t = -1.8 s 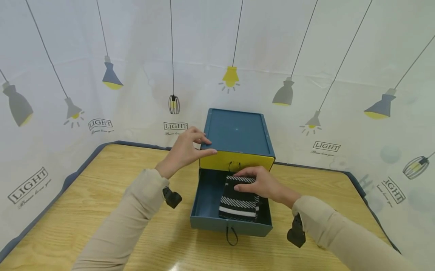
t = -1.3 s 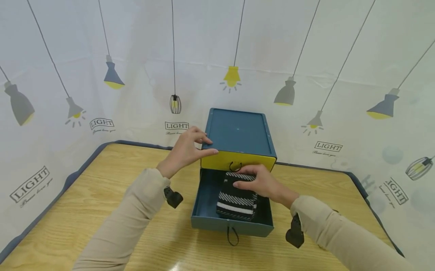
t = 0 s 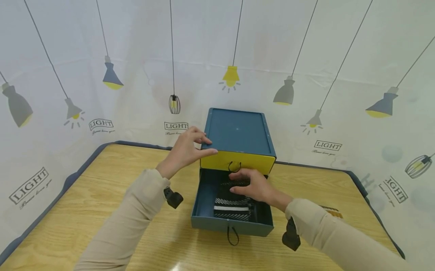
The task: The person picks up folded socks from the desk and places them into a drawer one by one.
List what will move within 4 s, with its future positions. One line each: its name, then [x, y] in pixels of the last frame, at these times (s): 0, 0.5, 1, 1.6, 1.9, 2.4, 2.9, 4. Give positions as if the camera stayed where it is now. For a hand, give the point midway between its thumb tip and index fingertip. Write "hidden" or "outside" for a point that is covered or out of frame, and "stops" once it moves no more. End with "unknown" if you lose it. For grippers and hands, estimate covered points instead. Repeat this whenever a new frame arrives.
blue drawer with loop handle: [232, 206] [232, 206] [232, 206] [232, 206] [232, 207] [231, 202] [233, 193] [233, 179]
right hand: [230, 181] [236, 184] [242, 226] [235, 234] [234, 231] [233, 224] [235, 207] [238, 183]

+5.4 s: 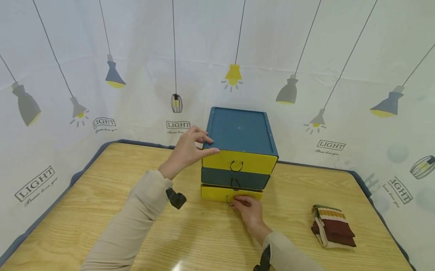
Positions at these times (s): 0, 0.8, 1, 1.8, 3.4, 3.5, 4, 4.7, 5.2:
yellow drawer with loop handle: [231, 195] [231, 213] [230, 215] stops
maroon folded socks with orange, cream and green stripes: [333, 227] [333, 227] [333, 227] [333, 227] [333, 227] [333, 227] [333, 228] [332, 228] [313, 216]
right hand: [234, 196] [232, 232] [233, 235] [276, 213] [328, 210] [328, 210] [328, 208] [328, 210] [311, 197]

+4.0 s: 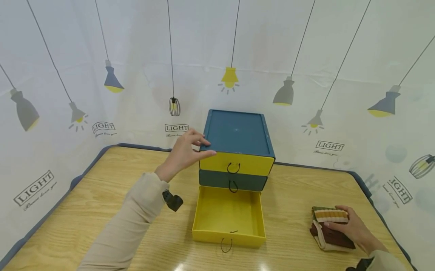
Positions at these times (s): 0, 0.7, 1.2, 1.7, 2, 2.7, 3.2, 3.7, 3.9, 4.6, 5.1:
maroon folded socks with orange, cream and green stripes: [332, 229] [331, 229] [310, 217] [266, 214] [251, 214] [226, 212] [223, 212] [220, 209] stops
right hand: [327, 209] [327, 211] [309, 198] [269, 194] [258, 193] [236, 195] [235, 195] [240, 199] [240, 217] [229, 241] [227, 241]

